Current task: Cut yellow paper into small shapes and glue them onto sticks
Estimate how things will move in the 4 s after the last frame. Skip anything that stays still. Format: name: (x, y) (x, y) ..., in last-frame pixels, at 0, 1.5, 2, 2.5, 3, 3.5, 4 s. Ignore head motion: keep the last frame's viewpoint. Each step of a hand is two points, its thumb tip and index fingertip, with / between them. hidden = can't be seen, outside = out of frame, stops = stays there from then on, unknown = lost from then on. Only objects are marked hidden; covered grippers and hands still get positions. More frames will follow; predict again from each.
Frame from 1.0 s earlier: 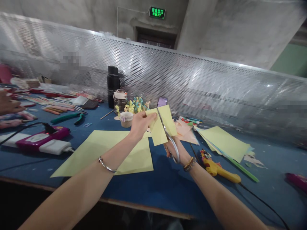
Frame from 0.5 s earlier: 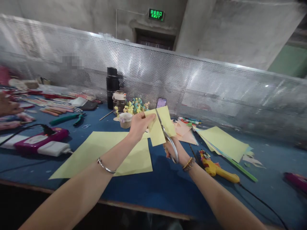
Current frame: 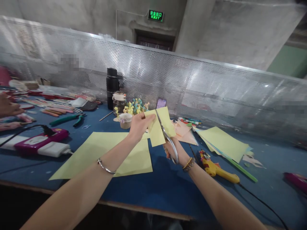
silver scissors: (166, 135) (166, 136) (166, 136) (170, 138) (173, 139) (175, 142) (178, 148)
folded yellow paper piece: (155, 128) (155, 128) (155, 128) (149, 123) (155, 128) (162, 129) (166, 127)
long yellow paper offcut: (166, 121) (166, 122) (165, 122) (167, 131) (169, 141) stops
left hand: (155, 116)/(155, 117) (155, 116)/(155, 117) (155, 117)/(155, 118) (144, 110)/(142, 111) (152, 117)/(152, 117) (165, 123)/(164, 127) (169, 129)/(166, 128)
right hand: (161, 143)/(165, 151) (160, 142)/(163, 149) (161, 136)/(165, 150) unknown

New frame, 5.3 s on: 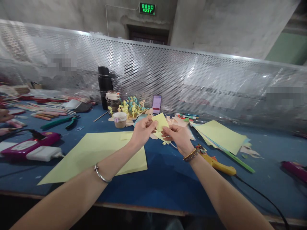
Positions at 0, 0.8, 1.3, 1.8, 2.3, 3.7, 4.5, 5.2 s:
left hand: (159, 122)/(158, 123) (162, 129)/(161, 127) (161, 130)/(161, 128) (161, 131)/(161, 128) (159, 132)/(157, 131) (158, 135)/(159, 131) (157, 136)/(160, 132) (158, 134)/(158, 131)
right hand: (163, 128)/(162, 131) (164, 126)/(164, 130) (163, 127)/(162, 131) (161, 130)/(162, 132) (161, 131)/(163, 135) (159, 135)/(161, 138) (160, 137)/(160, 138) (162, 130)/(162, 135)

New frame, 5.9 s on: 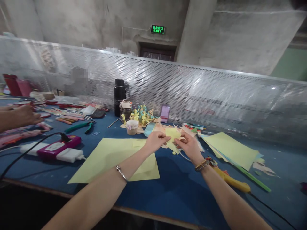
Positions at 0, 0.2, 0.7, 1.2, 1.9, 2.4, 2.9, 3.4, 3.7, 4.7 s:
folded yellow paper piece: (173, 134) (171, 133) (171, 134) (169, 139) (173, 141) (172, 145) (170, 146) (170, 146) (172, 145) (174, 138)
left hand: (171, 137)/(167, 142) (169, 132)/(167, 137) (171, 132)/(170, 136) (170, 138)/(169, 137) (171, 142)/(168, 142) (170, 141)/(172, 138) stops
right hand: (174, 139)/(176, 137) (174, 140)/(176, 137) (172, 143)/(175, 141) (176, 137)/(176, 136) (177, 139)/(177, 135) (176, 138)/(175, 138) (173, 140)/(173, 143) (173, 140)/(173, 143) (175, 139)/(175, 142) (179, 134)/(173, 139)

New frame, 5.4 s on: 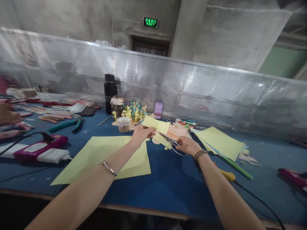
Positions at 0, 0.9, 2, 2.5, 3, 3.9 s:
silver scissors: (172, 142) (170, 136) (162, 136) stops
folded yellow paper piece: (156, 125) (143, 113) (147, 116) stops
left hand: (156, 130)/(155, 129) (144, 117)/(143, 118) (152, 120)/(152, 120) (154, 121)/(153, 121) stops
right hand: (176, 145)/(177, 143) (166, 135)/(165, 138) (161, 138)/(159, 145) (161, 137)/(160, 146) stops

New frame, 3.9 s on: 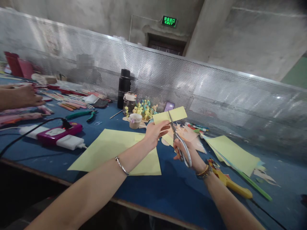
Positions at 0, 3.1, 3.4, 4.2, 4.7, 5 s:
silver scissors: (177, 137) (176, 151) (191, 144) hidden hidden hidden
folded yellow paper piece: (161, 118) hidden (168, 131) (174, 132) (178, 129) (178, 129)
short yellow paper offcut: (178, 114) (170, 147) stops
right hand: (175, 139)/(174, 148) (181, 162)/(183, 158) (192, 148)/(193, 148) (180, 143)/(177, 140) (181, 139)/(180, 139) (180, 139)/(180, 138)

